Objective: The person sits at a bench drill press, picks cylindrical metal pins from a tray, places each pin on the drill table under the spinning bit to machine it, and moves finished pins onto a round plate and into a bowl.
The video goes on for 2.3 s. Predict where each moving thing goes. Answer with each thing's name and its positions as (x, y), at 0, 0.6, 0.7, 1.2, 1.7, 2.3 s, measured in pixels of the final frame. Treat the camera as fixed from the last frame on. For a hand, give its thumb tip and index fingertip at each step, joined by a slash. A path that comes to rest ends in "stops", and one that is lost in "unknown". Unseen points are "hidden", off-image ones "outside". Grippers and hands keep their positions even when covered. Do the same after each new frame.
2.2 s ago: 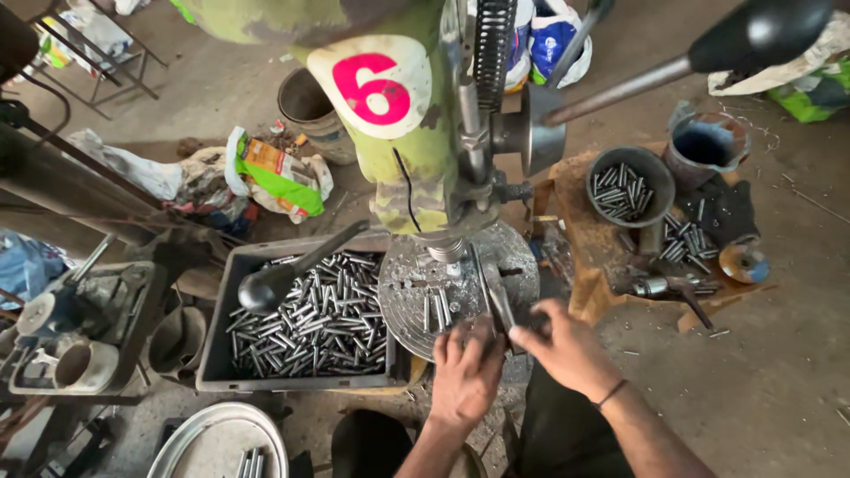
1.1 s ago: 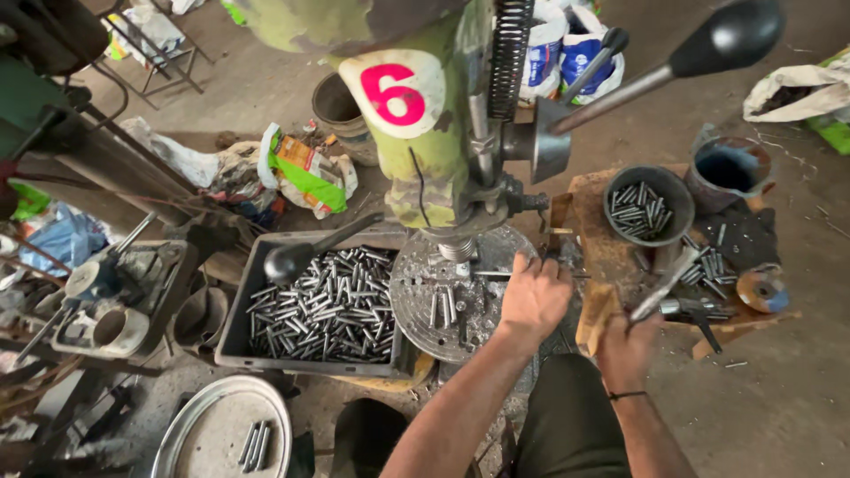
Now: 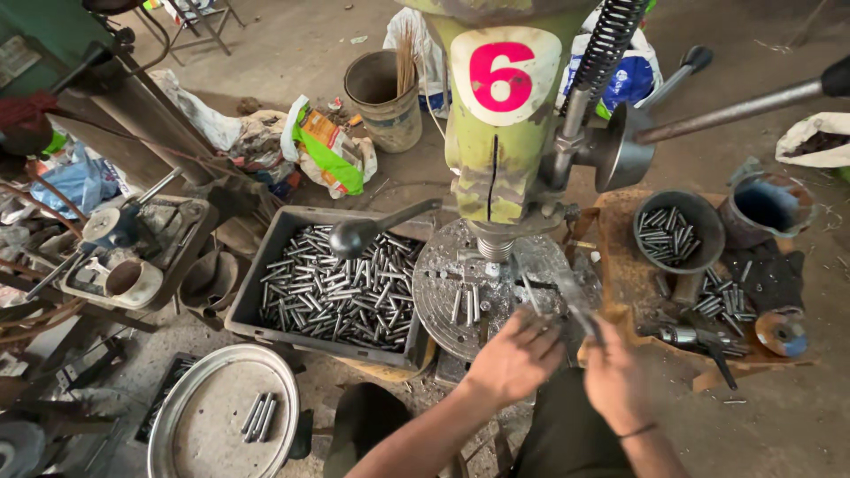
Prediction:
flat-ended steel bar: (578, 305) (534, 316) stops
thin steel rod: (531, 297) (517, 314) stops
three-spoke drill feed handle: (628, 145) (628, 145) (628, 145) (628, 145) (628, 145) (675, 138)
steel pin: (456, 307) (444, 293) (449, 293) hidden hidden (456, 255)
left hand: (547, 359)/(560, 338) (441, 307)/(437, 302) (444, 304)/(439, 300) (457, 281)/(466, 259) (468, 262)/(472, 237) (438, 267)/(442, 248)
right hand: (593, 339)/(593, 314) (588, 331)/(590, 316) (596, 333)/(597, 319) (610, 338)/(610, 325) (658, 253)/(663, 243) (731, 155)/(746, 151)

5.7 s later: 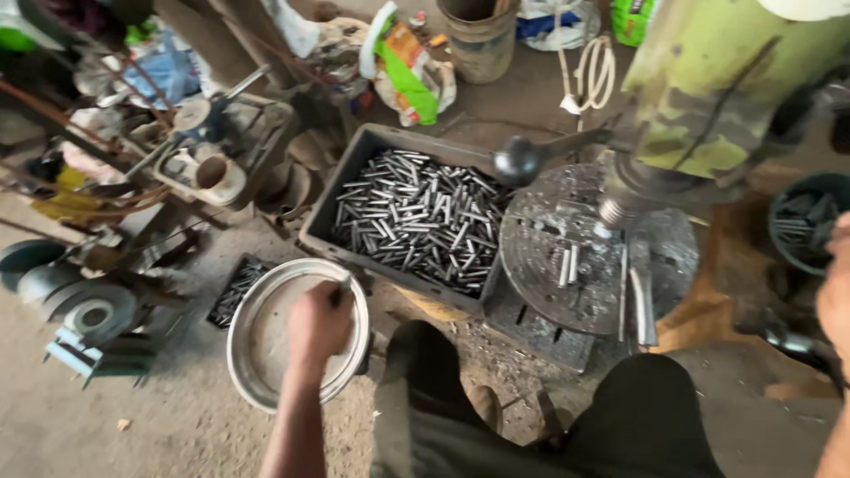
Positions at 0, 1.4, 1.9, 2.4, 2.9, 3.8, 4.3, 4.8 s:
thin steel rod: (623, 292) (623, 292) (623, 292) (623, 292) (623, 292) (623, 292) (623, 292) (627, 272)
small bunch of steel pins: hidden (330, 326) (407, 267) (524, 249) (529, 254) (536, 255) stops
left hand: (355, 295)/(349, 291) (336, 336)/(318, 342) (412, 283)/(401, 284) (518, 244)/(509, 246) (523, 258)/(514, 251) (521, 338)/(528, 343) (539, 347)/(532, 348) (601, 344)/(617, 317)
right hand: (824, 236)/(817, 236) (830, 209)/outside (830, 202)/outside (823, 200)/outside (815, 200)/outside (843, 202)/outside (836, 194)/outside outside

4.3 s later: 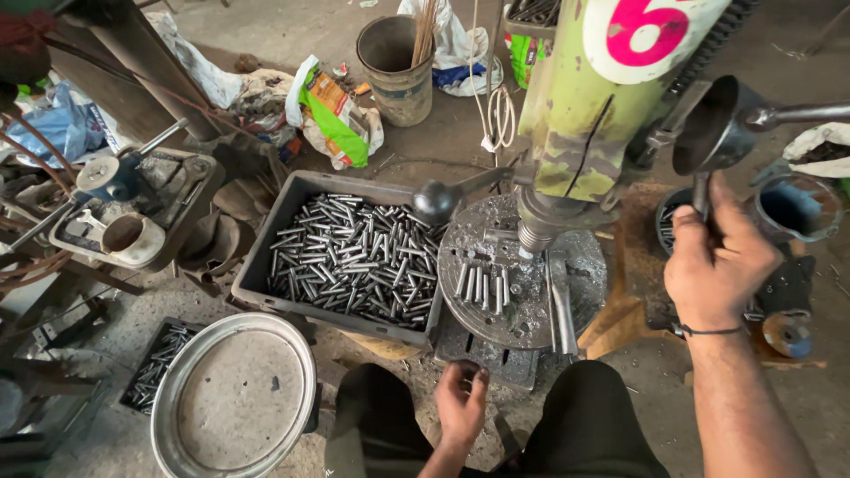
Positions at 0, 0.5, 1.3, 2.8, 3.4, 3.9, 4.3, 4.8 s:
flat-ended steel bar: (560, 303) (560, 303) (682, 330) (657, 265) (562, 302) stops
thin steel rod: (550, 301) (548, 290) (559, 282) (604, 254) (548, 299) stops
left hand: (484, 371)/(479, 374) (537, 359)/(547, 332) (603, 349)/(623, 335) (666, 322)/(676, 307) (465, 296)/(450, 284) (442, 270)/(442, 270) (467, 258)/(471, 257) (465, 272)/(475, 235)
right hand: (688, 209)/(707, 174) (720, 306)/(710, 280) (653, 361)/(648, 345) (640, 314)/(639, 303) (574, 316)/(579, 299) (611, 335)/(617, 317) (613, 338)/(618, 322) (616, 312)/(620, 304)

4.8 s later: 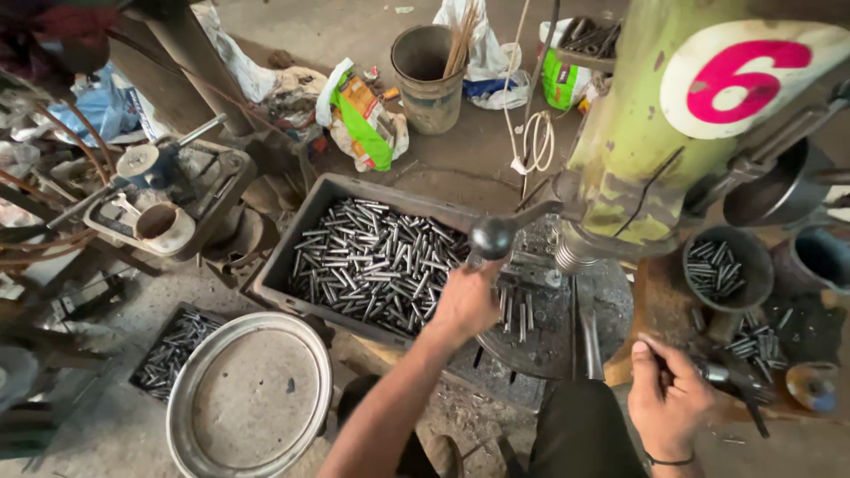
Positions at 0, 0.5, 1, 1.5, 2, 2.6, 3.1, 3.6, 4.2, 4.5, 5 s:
left hand: (487, 291)/(500, 255) (506, 246)/(502, 228) (457, 265)/(460, 256) (466, 272)/(478, 264) (472, 271)/(479, 265) (471, 269)/(482, 260) (477, 276)/(483, 267) (513, 259)/(524, 246) (384, 273)/(383, 255) (380, 288)/(376, 251) (381, 285)/(374, 258)
right hand: (642, 348)/(646, 340) (690, 391)/(695, 384) (667, 373)/(673, 364) (668, 376)/(670, 370) (663, 381)/(668, 374) (705, 388)/(708, 382) (685, 364)/(688, 356) (814, 189)/outside (769, 287)/(778, 255) (764, 299)/(774, 257) (747, 295)/(766, 253)

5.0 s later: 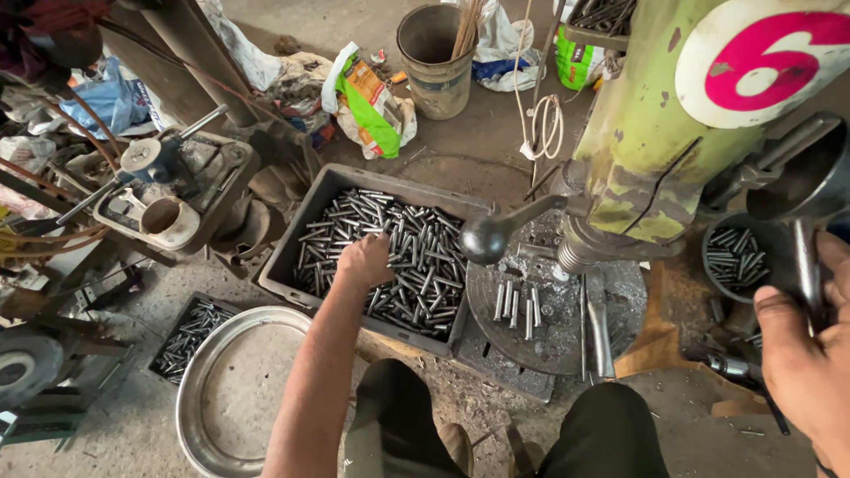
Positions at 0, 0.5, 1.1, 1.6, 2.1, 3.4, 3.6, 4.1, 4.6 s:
three-spoke drill feed handle: (801, 170) (808, 173) (772, 180) hidden hidden (806, 170) (804, 169) hidden hidden
handful of steel pins: (377, 247) (372, 247) (313, 237) (273, 380) (254, 395) (254, 395) (254, 395) hidden hidden
handful of steel pins: hidden hidden hidden hidden hidden hidden (414, 237) (290, 293) (239, 385)
left hand: (387, 274)/(379, 247) (383, 269)/(378, 255) (327, 265)/(313, 243) (273, 394)/(261, 378) (405, 287)/(376, 263) (448, 257)/(437, 243) (439, 252)/(428, 246) (316, 297)/(294, 287) (337, 314)/(306, 294)
right hand: (768, 288)/(791, 242) (760, 293)/(784, 239) (758, 287)/(757, 276) unknown

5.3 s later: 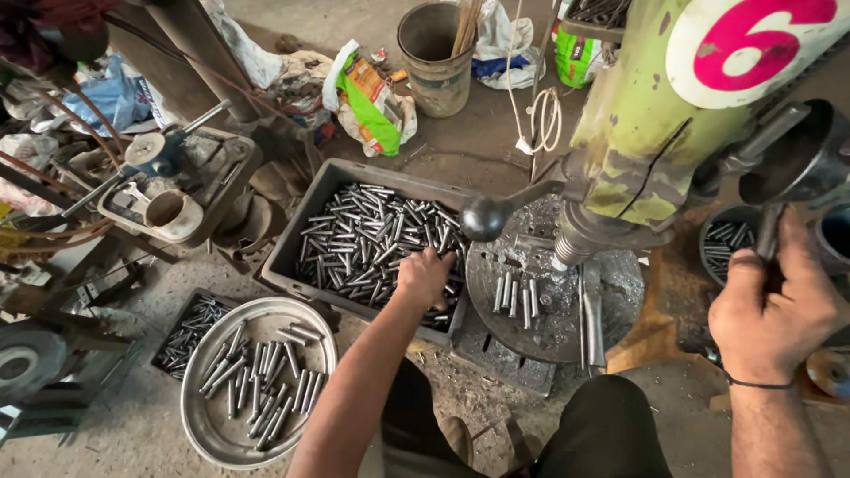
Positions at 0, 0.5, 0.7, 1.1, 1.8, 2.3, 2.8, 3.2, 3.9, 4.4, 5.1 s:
flat-ended steel bar: (592, 319) (592, 319) (592, 319) (592, 319) (592, 319) (609, 318) (751, 368) (774, 359) (736, 327) (754, 335) (759, 356)
thin steel rod: (582, 316) (582, 316) (582, 316) (582, 316) (582, 316) (580, 315) (598, 299) (587, 287) (575, 275) (572, 275) (563, 270)
handful of steel pins: hidden hidden (438, 259) (407, 255) (250, 333) (263, 372) stops
left hand: (443, 309)/(449, 254) (447, 303)/(441, 271) (444, 297)/(441, 273) (407, 270)/(403, 248) (267, 344)/(251, 322) (553, 364)/(568, 341) (628, 380)/(651, 368) (651, 340)/(660, 328) (644, 309)/(644, 298) (639, 307)/(637, 298) (621, 298)/(618, 291)
right hand: (756, 256)/(776, 217) (745, 242)/(770, 210) (752, 274)/(786, 240) (768, 380)/(793, 361) (628, 358)/(647, 349) (617, 361)/(612, 342) (693, 414)/(688, 392) (695, 384)/(699, 394) (650, 342)/(657, 336) (649, 336)/(667, 317) (649, 339)/(662, 328)

